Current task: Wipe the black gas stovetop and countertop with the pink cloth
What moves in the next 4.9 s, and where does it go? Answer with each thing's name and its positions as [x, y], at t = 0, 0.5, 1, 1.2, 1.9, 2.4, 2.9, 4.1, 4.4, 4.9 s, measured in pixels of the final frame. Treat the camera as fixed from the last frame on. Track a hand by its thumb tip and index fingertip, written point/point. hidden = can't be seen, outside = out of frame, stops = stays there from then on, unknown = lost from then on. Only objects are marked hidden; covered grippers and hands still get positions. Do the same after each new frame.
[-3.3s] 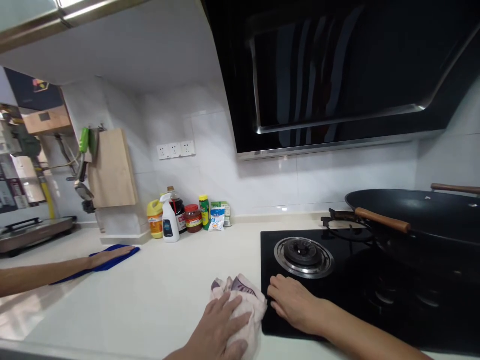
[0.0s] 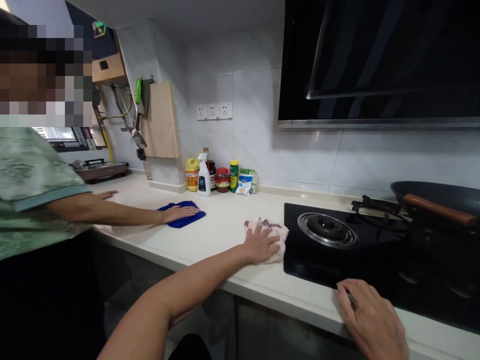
pink cloth: [266, 240] [223, 266] [179, 249] [178, 249] [310, 292] [287, 292] [240, 276] [347, 268] [285, 261] [366, 257]
left hand: [279, 247]/[280, 237] [225, 287]/[231, 259] [168, 274]/[184, 239] [175, 277]/[183, 244] [309, 308]/[316, 287] [234, 272]/[237, 267] [223, 234]/[223, 233] [232, 246]/[231, 242] stops
right hand: [342, 291]/[339, 288] [343, 295]/[339, 290] [344, 294]/[341, 290] [345, 294]/[340, 290] [300, 316]/[299, 287] [279, 294]/[276, 277] [239, 283]/[231, 271] [325, 274]/[328, 251] [275, 272]/[275, 256] [348, 249]/[356, 249]

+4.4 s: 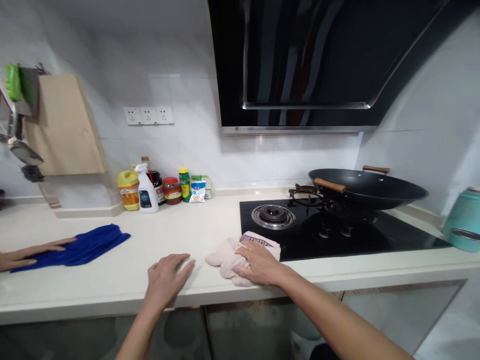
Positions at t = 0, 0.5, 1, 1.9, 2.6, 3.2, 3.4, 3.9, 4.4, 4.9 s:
pink cloth: [244, 257] [301, 232] [291, 218] [280, 202] [244, 215] [295, 238] [323, 245] [383, 235] [389, 238] [304, 266]
left hand: [190, 262]/[189, 258] [191, 264]/[191, 259] [225, 245]/[226, 242] [249, 248]/[250, 239] [228, 216]/[231, 220] [231, 221]/[230, 227] [233, 225]/[232, 229] [237, 232]/[235, 234] [237, 234]/[236, 232] [237, 255]/[237, 249]
right hand: [236, 270]/[235, 255] [289, 230]/[295, 229] unknown

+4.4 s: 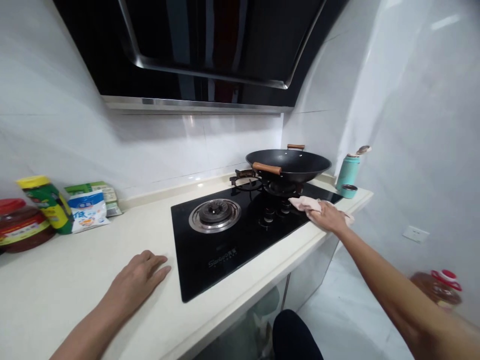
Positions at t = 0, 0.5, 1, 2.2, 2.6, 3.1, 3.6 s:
pink cloth: [315, 209] [259, 274] [250, 293] [263, 276] [216, 319] [187, 346] [195, 349]
left hand: [168, 267]/[167, 262] [169, 305]/[171, 291] [158, 324]/[158, 313] [168, 325]/[164, 311] [169, 330]/[165, 310] [170, 337]/[167, 307] [167, 333]/[167, 319]
right hand: [308, 213]/[313, 207] [258, 303]/[256, 268] [265, 293]/[251, 284] [271, 298]/[263, 261] [229, 342]/[222, 299] outside/[191, 326] [231, 295]/[214, 286]

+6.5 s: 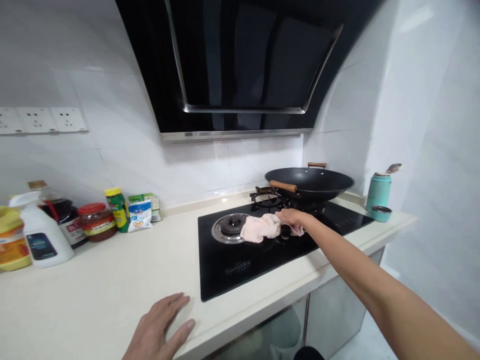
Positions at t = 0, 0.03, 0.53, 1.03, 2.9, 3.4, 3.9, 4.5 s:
pink cloth: [267, 227] [267, 227] [265, 228] hidden [266, 222] [241, 209] [202, 241] [214, 296]

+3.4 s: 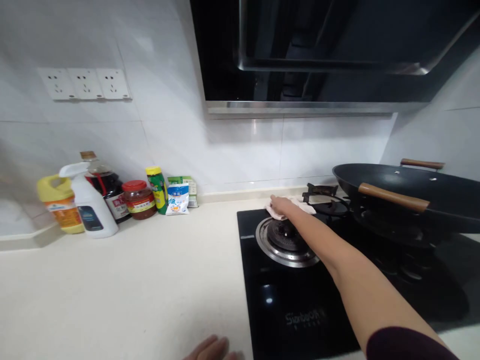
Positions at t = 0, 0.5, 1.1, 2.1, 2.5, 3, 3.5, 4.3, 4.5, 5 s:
pink cloth: [289, 208] [244, 245] outside [323, 278] [325, 245] [315, 217] [297, 229] [259, 255] [285, 265] [327, 283]
right hand: [268, 209]/[270, 204] [236, 252]/[232, 241] [272, 321]/[269, 305] [316, 287]/[304, 274] [310, 249]/[309, 242] [303, 221]/[299, 219] unknown

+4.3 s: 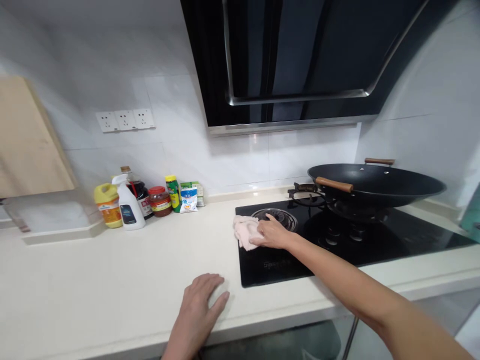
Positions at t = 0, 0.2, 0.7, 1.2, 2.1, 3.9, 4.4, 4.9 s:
pink cloth: [249, 231] [266, 235] [291, 242] [311, 248] [377, 227] [395, 235] [316, 257] [275, 252]
right hand: [250, 241]/[261, 238] [274, 248]/[281, 241] [268, 250]/[265, 240] [303, 244]/[294, 236] [345, 210]/[344, 219] [377, 227]/[379, 231] [296, 258]/[304, 249] [280, 225]/[274, 230]

